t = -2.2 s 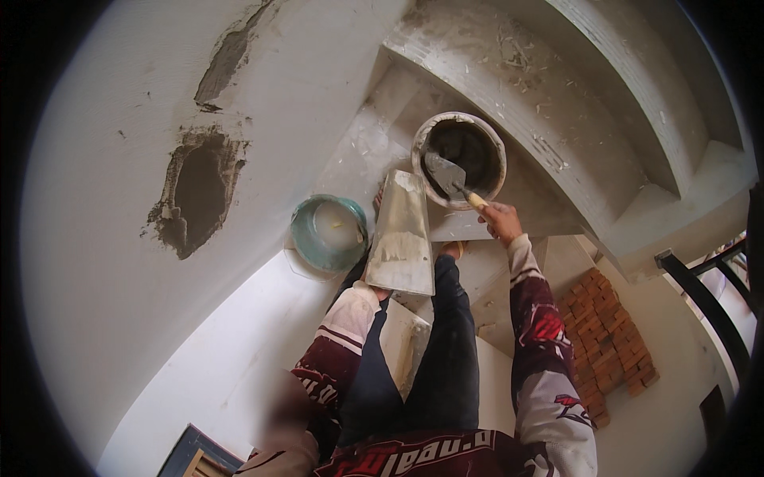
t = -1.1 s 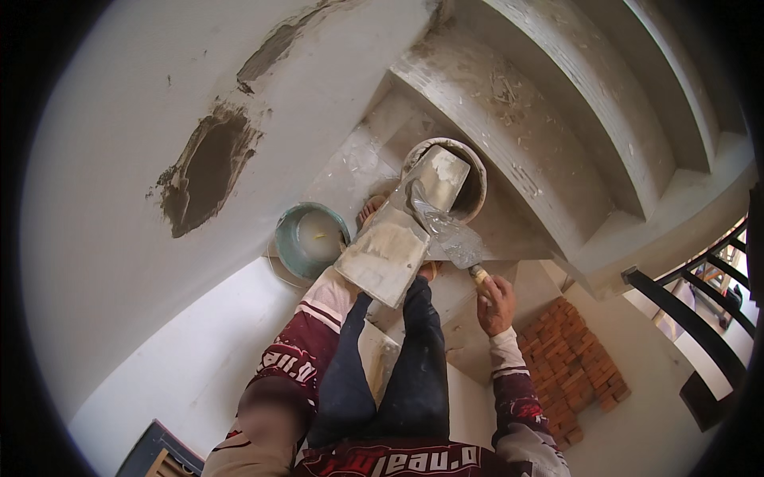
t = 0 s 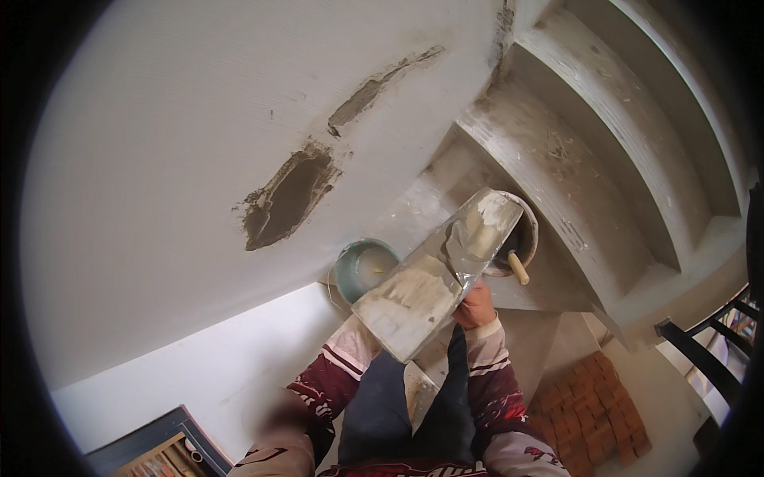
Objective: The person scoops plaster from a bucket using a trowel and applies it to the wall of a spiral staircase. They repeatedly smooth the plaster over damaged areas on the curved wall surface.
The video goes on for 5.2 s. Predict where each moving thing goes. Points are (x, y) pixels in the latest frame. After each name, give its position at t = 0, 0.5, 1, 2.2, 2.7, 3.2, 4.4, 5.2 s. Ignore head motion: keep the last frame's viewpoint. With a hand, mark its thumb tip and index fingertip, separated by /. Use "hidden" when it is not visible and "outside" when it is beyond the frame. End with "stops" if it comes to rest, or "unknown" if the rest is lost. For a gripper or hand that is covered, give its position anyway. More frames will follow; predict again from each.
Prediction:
rectangular metal plastering float: (438, 274) (443, 154) (445, 88) (417, 118) (419, 89) (294, 174) (400, 96) (459, 72)
left hand: (396, 281)/(411, 278) (136, 300)/(111, 291) (103, 297)/(70, 286) stops
right hand: (450, 279)/(445, 252) (442, 164)/(432, 154) (441, 98)/(447, 87) (412, 136)/(422, 119) (419, 109)/(424, 90) (318, 202)/(319, 175) (399, 104)/(409, 101) (466, 68)/(458, 83)

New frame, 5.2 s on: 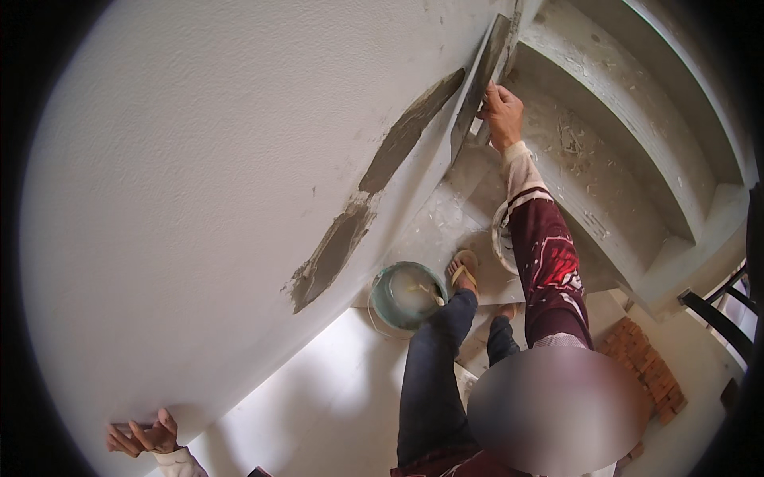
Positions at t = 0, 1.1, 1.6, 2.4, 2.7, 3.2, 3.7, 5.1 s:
rectangular metal plastering float: (479, 86) (430, 149) (469, 83) (464, 132) (461, 88) (479, 91) (412, 144) (502, 263)
left hand: (155, 408)/(124, 418) (158, 410)/(127, 413) (157, 413)/(126, 417) (159, 411)/(127, 414) (159, 413)/(128, 417) (155, 409)/(126, 415) (160, 416)/(126, 419) (167, 397)/(135, 397)
right hand: (487, 82)/(480, 98) (437, 161)/(428, 162) (474, 81)/(465, 95) (476, 122)/(458, 136) (474, 82)/(465, 100) (484, 91)/(476, 103) (422, 148)/(420, 155) (521, 260)/(501, 259)

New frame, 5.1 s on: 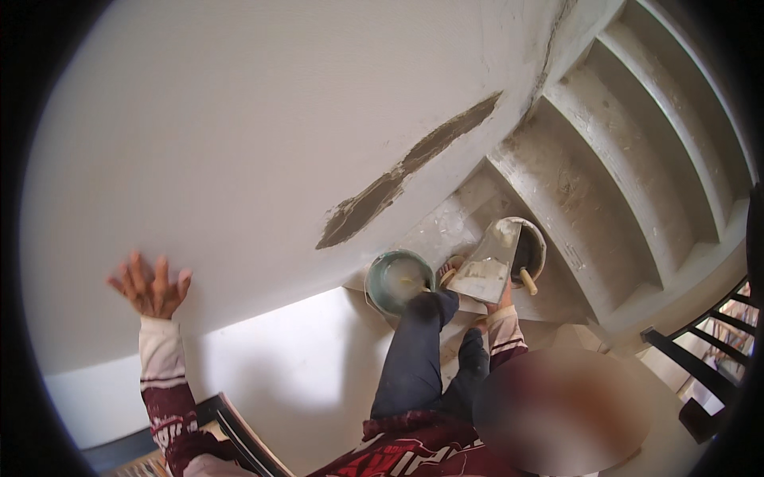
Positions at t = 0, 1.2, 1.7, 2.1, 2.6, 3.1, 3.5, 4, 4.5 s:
rectangular metal plastering float: (489, 262) (541, 333) (493, 329) (479, 309) (467, 299) (491, 283) (492, 278) (480, 273) (484, 270)
pointed trowel with wooden handle: (524, 275) (524, 275) (524, 275) (524, 275) (520, 273) (523, 280) (518, 296) (533, 294) (538, 305)
left hand: (188, 270)/(163, 252) (508, 348)/(517, 358) (475, 334)/(493, 328) (458, 321)/(475, 315) (453, 292)/(464, 293) (484, 278)/(489, 284) (485, 269)/(492, 276) (475, 277)/(479, 275) (473, 268)/(484, 264)
right hand: (505, 263)/(490, 259) (549, 338)/(538, 330) (510, 341)/(496, 329) (516, 311)/(515, 308) (513, 288)/(526, 285) (516, 312)/(517, 312) (514, 344)/(525, 327) (535, 340)/(532, 332) (535, 348)/(533, 344)

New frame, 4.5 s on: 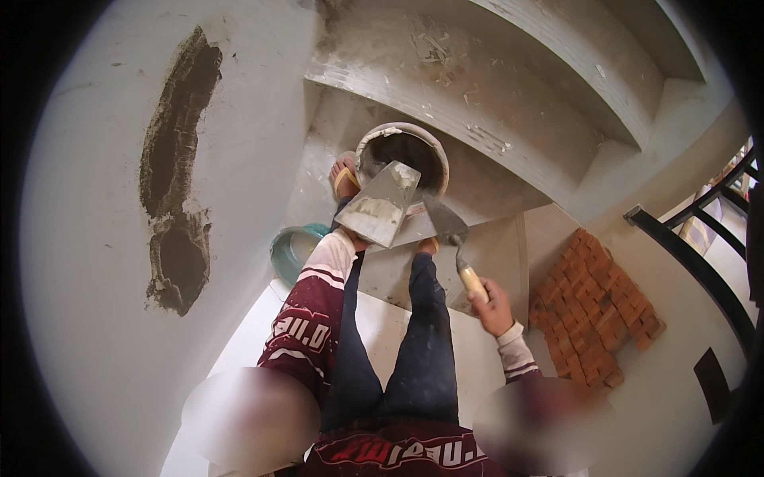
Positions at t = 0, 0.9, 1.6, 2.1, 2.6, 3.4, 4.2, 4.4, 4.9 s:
rectangular metal plastering float: (381, 205) (377, 221) (382, 212) (370, 214) (373, 215) (380, 227) (379, 214) (380, 216) (375, 202)
pointed trowel with wooden handle: (454, 236) (426, 206) (441, 241) (452, 207) (411, 245) (422, 216) (435, 211) (431, 220) (447, 250)
left hand: (367, 209)/(376, 199) (357, 214)/(374, 214) (383, 233)/(386, 219) (358, 218)/(365, 211) (351, 213)/(364, 212) (359, 209)/(374, 210) (360, 211)/(378, 218) (368, 213)/(386, 220) (363, 200)/(380, 205)
right hand: (472, 292)/(472, 282) (436, 228)/(443, 212) (479, 255)/(464, 268) (472, 251)/(479, 230) (439, 279)/(439, 253) (445, 254)/(446, 231) (462, 256)/(468, 231) (469, 253)/(469, 233) (488, 272)/(482, 257)

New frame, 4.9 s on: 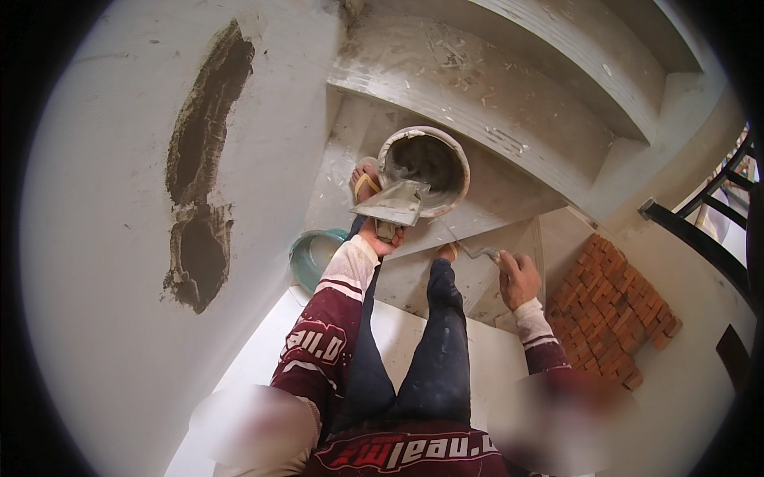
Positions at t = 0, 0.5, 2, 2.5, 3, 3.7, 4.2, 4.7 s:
rectangular metal plastering float: (393, 204) (392, 215) (348, 223) (375, 249) (383, 250) (380, 250) (381, 249) (386, 250)
pointed trowel with wooden handle: (468, 248) (445, 212) (412, 169) (426, 163) (437, 169) (431, 168) (431, 183) (442, 183)
left hand: (381, 203)/(398, 207) (379, 215)/(394, 211) (336, 229)/(364, 228) (363, 261)/(370, 247) (357, 252)/(368, 244) (357, 250)/(369, 243) (359, 244)/(371, 238) (361, 244)/(374, 238)
right hand: (507, 269)/(502, 254) (485, 238)/(481, 218) (419, 182)/(423, 185) (442, 175)/(446, 171) (448, 178)/(450, 169) (443, 177)/(447, 174) (445, 195)/(445, 185) (448, 190)/(452, 183)

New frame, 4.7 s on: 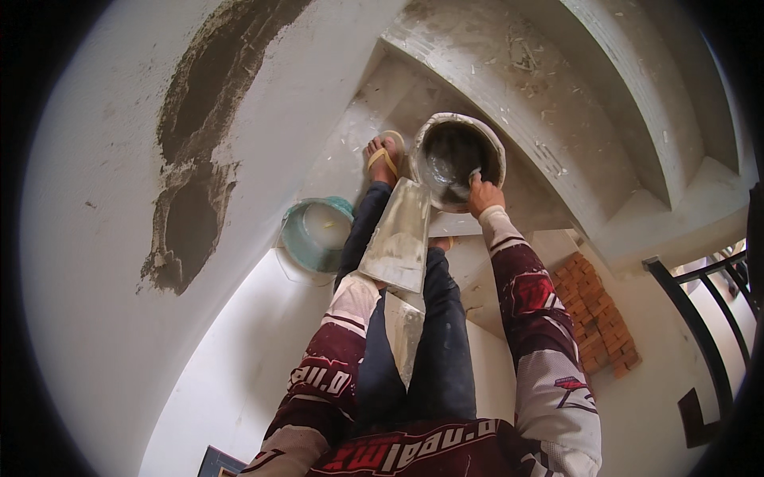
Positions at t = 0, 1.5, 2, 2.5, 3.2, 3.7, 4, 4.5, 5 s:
rectangular metal plastering float: (399, 237) (399, 237) (401, 235) (402, 233) (403, 235) (405, 233) (402, 236) (408, 254) (409, 244)
pointed trowel with wooden handle: (468, 178) (459, 176) (465, 159) (456, 167) (450, 171) (449, 174) (443, 176) (462, 171) (465, 172)
left hand: (374, 226)/(386, 221) (378, 224)/(390, 219) (384, 226)/(396, 222) (385, 229)/(397, 225) (390, 232)/(402, 229) (391, 234)/(404, 231) (388, 240)/(400, 238) (392, 244)/(404, 242) (395, 242)/(407, 241)
right hand: (473, 187)/(477, 181) (467, 185)/(467, 175) (470, 166)/(474, 163) (465, 185)/(469, 175) (459, 190)/(461, 190) (464, 193)/(468, 195) (452, 191)/(450, 195) (481, 182)/(468, 178) (467, 190)/(472, 184)

